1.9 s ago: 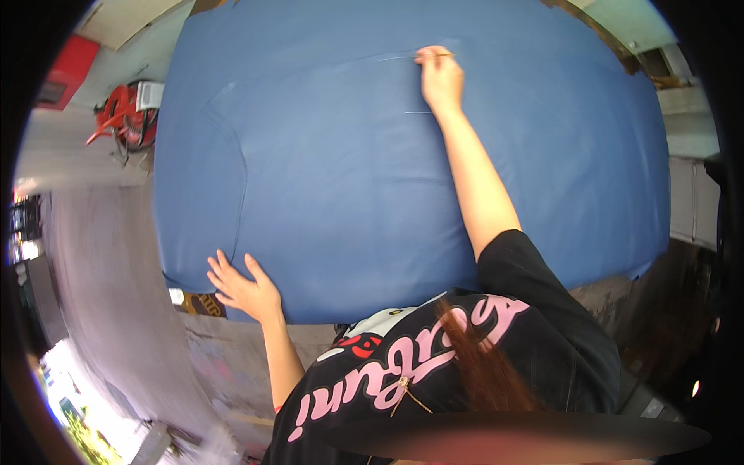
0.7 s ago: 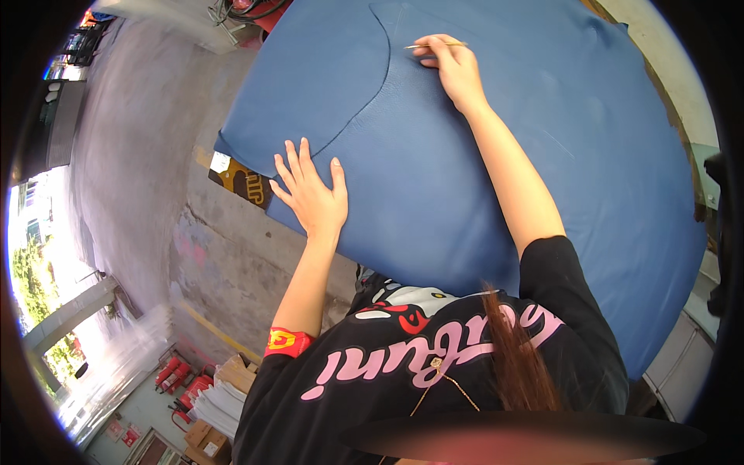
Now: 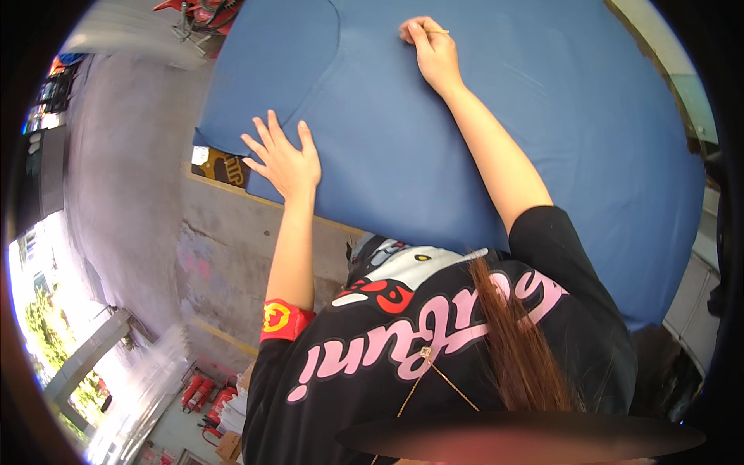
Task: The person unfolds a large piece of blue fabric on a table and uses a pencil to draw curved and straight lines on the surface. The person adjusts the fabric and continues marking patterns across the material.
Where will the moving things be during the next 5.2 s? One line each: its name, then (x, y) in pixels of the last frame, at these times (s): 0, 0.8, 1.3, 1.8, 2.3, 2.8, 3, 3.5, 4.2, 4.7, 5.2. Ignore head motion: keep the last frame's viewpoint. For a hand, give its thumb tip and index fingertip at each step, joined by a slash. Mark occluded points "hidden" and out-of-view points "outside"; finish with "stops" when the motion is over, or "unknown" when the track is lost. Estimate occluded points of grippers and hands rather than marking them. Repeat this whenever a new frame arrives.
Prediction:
large blue leather-like fabric sheet: (511, 99) (526, 138) (514, 120) stops
thin gold marking pencil: (432, 31) (485, 84) (502, 137) (515, 198) (441, 124) (526, 146) (474, 107) (537, 106) (489, 80) (493, 67) (494, 75)
left hand: (303, 126)/(268, 114) (280, 68)/(255, 51) (282, 39)/(253, 30) outside stops
right hand: (414, 24)/(406, 31) (490, 72)/(499, 55) (516, 127)/(514, 112) (515, 185)/(514, 180) (433, 117)/(436, 118) (514, 129)/(514, 128) (460, 97)/(463, 95) (526, 97)/(526, 97) (473, 70)/(471, 71) (477, 50)/(472, 62) (478, 57)/(471, 62)

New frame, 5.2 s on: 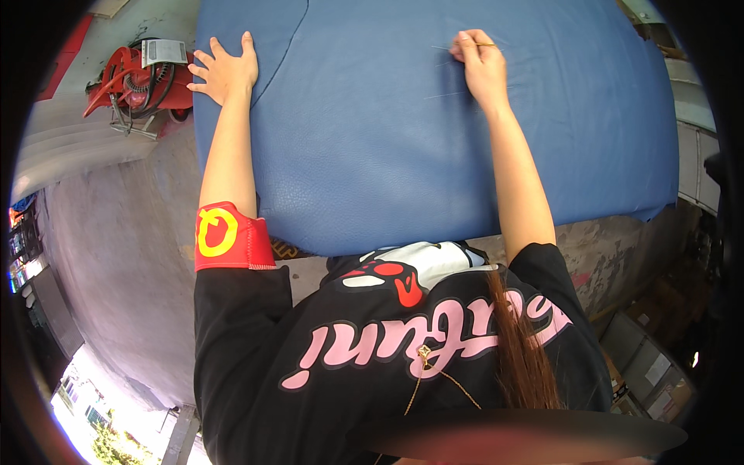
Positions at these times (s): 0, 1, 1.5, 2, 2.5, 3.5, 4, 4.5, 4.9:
thin gold marking pencil: (480, 45) (466, 114) (498, 121) (488, 113) (521, 162) (469, 157) (561, 198) (538, 201) (505, 156)
right hand: (461, 33)/(452, 39) (450, 109)/(451, 108) (488, 116)/(489, 115) (483, 108)/(484, 106) (509, 152)/(504, 148) (459, 152)/(461, 153) (556, 183)/(550, 179) (537, 190)/(532, 190) (500, 144)/(500, 126)

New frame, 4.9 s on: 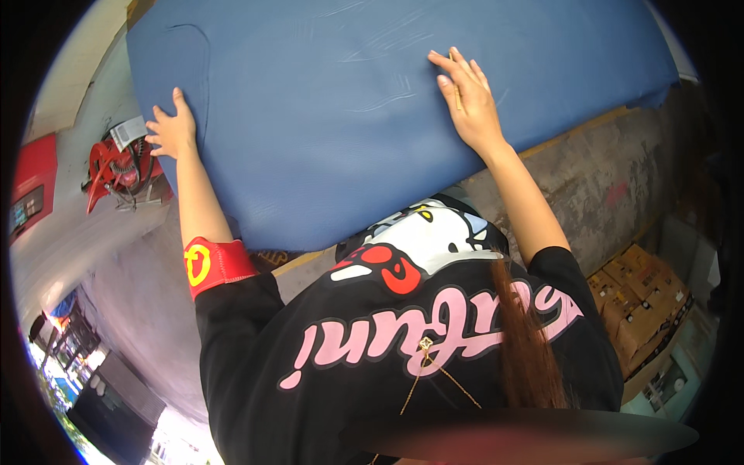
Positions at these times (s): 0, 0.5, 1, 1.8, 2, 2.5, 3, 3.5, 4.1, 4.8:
large blue leather-like fabric sheet: (389, 41) (378, 32) (395, 11) stops
thin gold marking pencil: (456, 84) (452, 67) (448, 50) (442, 55) (448, 48) (326, 40) (285, 33) (236, 52) (303, 190) (401, 106)
left hand: (178, 89)/(152, 108) (198, 93)/(158, 103) (207, 93)/(166, 94) (207, 97)/(173, 93) (209, 96)/(174, 92) (212, 93)/(176, 91) (203, 91)/(178, 87) (217, 88)/(176, 84) unknown
right hand: (443, 74)/(436, 56) outside (430, 47)/(425, 48) (431, 54)/(430, 57) (429, 47)/(426, 51) (313, 45)/(314, 45) (273, 38)/(273, 43) (225, 55)/(226, 55) (290, 191)/(283, 190) (241, 139)/(240, 135)

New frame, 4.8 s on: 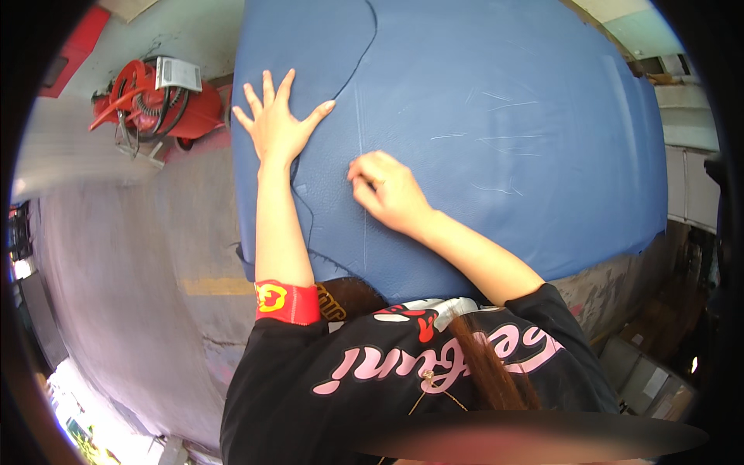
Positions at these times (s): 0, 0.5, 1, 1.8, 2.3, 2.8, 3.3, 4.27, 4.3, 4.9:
large blue leather-like fabric sheet: (506, 134) (506, 134) (497, 157) (474, 134) (532, 149) (543, 146) (527, 172) (504, 173) stops
thin gold marking pencil: (499, 230) (546, 210) (533, 229) (511, 257) (544, 254) (572, 241) (582, 254) (465, 248) (469, 238) (530, 183)
left hand: (330, 107)/(289, 72) (303, 93)/(274, 66) (313, 117)/(270, 112) (260, 79)/(242, 74) (360, 278)/(334, 271) (357, 254)/(359, 213) (365, 302)/(350, 307) (321, 174)/(283, 143) (321, 173)/(284, 142) unknown
right hand: (358, 185)/(359, 181) (541, 198)/(533, 191) (573, 255)/(570, 243) (510, 242)/(512, 225) (533, 256)/(539, 249) (557, 231)/(570, 234) (579, 240)/(582, 232) (465, 235)/(465, 236) (468, 229)/(466, 230) (525, 180)/(521, 177)

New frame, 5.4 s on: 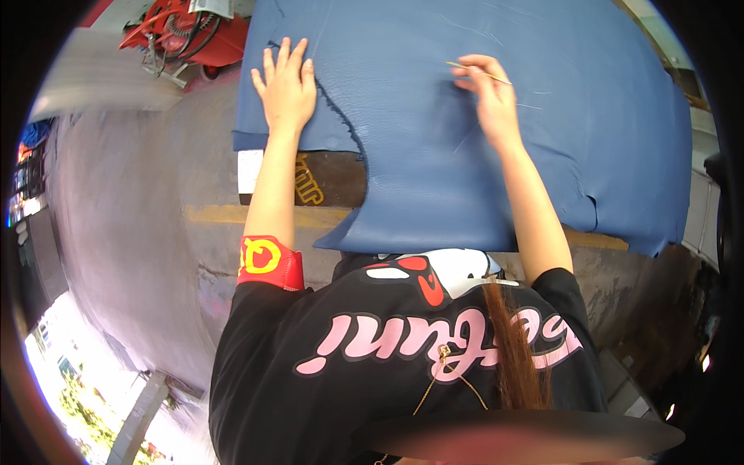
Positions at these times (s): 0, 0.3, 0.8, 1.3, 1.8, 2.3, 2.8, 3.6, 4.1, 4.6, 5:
thin gold marking pencil: (480, 73) (358, 39) (431, 82) (421, 94) (411, 107) (455, 124) (481, 112) (519, 169) (523, 158) (551, 153) (546, 149)
right hand: (472, 67)/(459, 62) (350, 33)/(345, 33) (424, 68)/(417, 74) (390, 186)/(388, 182) (400, 108)/(394, 105) (438, 122)/(431, 115) (470, 111)/(466, 108) (513, 164)/(513, 163) (513, 152)/(512, 150) (541, 144)/(537, 142) (537, 141)/(533, 140)

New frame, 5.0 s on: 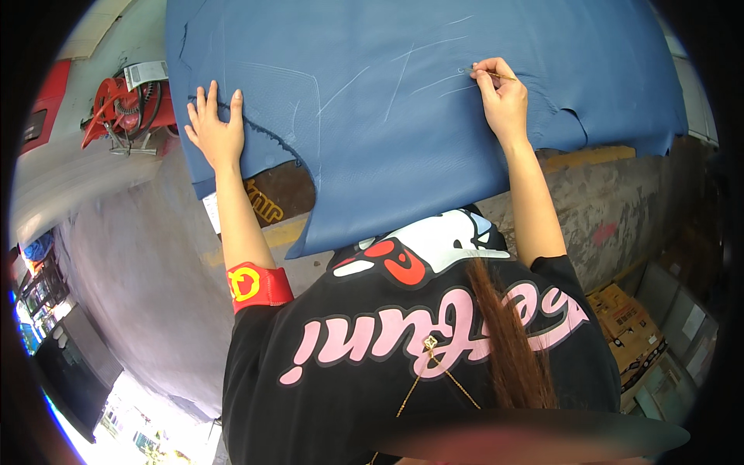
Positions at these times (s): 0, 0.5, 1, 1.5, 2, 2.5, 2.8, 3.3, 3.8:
large blue leather-like fabric sheet: (436, 29) (436, 29) (436, 29) (436, 29) (436, 29) (437, 28) (444, 30) (445, 39) (455, 25)
thin gold marking pencil: (493, 76) (453, 70) (414, 170) (492, 69) (498, 105) (382, 126) (349, 152) (503, 116) (507, 99)
right hand: (479, 71)/(475, 71) (441, 70)/(436, 70) (407, 161)/(406, 160) (478, 65)/(475, 66) (487, 100)/(477, 103) (368, 131)/(367, 132) (347, 158)/(345, 155) (492, 114)/(483, 114) (492, 97)/(489, 94)

